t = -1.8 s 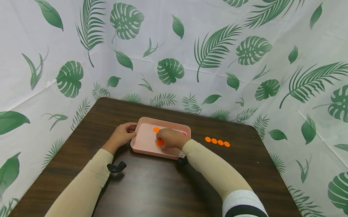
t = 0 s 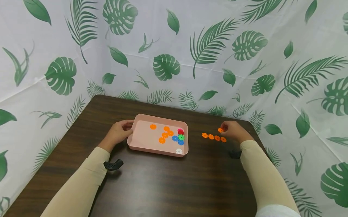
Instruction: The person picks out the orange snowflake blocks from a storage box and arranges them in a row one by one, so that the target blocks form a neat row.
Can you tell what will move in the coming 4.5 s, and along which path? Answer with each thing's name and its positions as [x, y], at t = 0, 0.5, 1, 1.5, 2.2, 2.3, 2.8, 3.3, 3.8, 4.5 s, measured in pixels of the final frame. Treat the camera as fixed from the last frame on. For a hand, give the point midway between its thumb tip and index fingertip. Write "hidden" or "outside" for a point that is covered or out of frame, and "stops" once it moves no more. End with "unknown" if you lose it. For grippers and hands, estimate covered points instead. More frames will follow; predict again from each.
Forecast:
orange snowflake block: [220, 130] [230, 138] stops
right hand: [222, 132] [232, 140] [232, 142] [232, 142] [226, 130] [223, 128] [201, 119] [179, 118] [163, 122] [154, 127]

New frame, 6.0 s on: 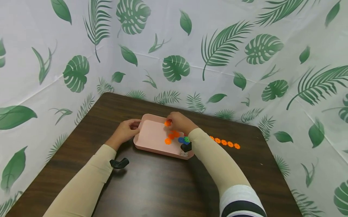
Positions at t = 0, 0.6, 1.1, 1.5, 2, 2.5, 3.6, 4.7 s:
orange snowflake block: [167, 123] [190, 118] [214, 124] [229, 132] [239, 141] [243, 146] stops
right hand: [169, 126] [192, 121] [216, 127] [231, 134] [241, 143] [246, 148] [243, 140] [191, 123]

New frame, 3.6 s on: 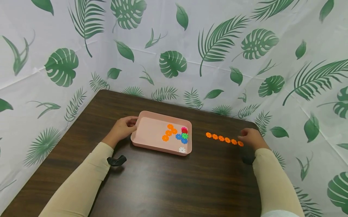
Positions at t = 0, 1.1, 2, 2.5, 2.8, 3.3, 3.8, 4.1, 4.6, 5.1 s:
orange snowflake block: [165, 138] [165, 138] [165, 138] [165, 138] [165, 138] [164, 138] [164, 137] [166, 135] [179, 128] [204, 131]
right hand: [240, 135] [189, 120] [169, 135] [167, 138] [167, 138] [165, 138] [166, 139] [168, 135] [181, 130] [206, 132]

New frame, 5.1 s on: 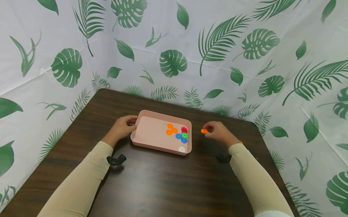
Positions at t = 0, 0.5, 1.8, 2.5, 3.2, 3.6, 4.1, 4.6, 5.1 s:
orange snowflake block: [204, 131] [211, 138] [210, 140] stops
right hand: [206, 132] [213, 138] [212, 136] [195, 124] [171, 128] [169, 132] stops

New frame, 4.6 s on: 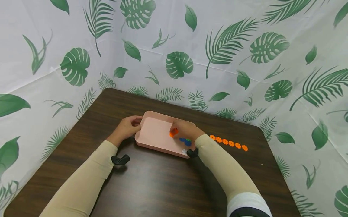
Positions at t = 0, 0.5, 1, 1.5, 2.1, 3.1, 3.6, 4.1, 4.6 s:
orange snowflake block: [172, 134] [173, 134] [175, 129] [190, 128] [211, 134] [223, 146] stops
right hand: [173, 136] [174, 136] [176, 132] [190, 130] [213, 136] [225, 147] [225, 147] [225, 138] [206, 126]

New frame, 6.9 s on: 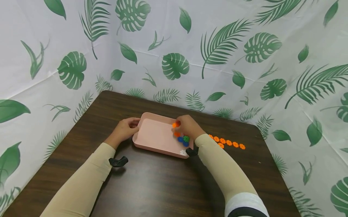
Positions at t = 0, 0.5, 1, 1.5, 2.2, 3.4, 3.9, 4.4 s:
orange snowflake block: [175, 125] [199, 122] [226, 131] [232, 146] [230, 148] hidden [230, 149] [230, 149]
right hand: [176, 127] [201, 124] [228, 133] [234, 147] [232, 149] [198, 123] [181, 129] [178, 135]

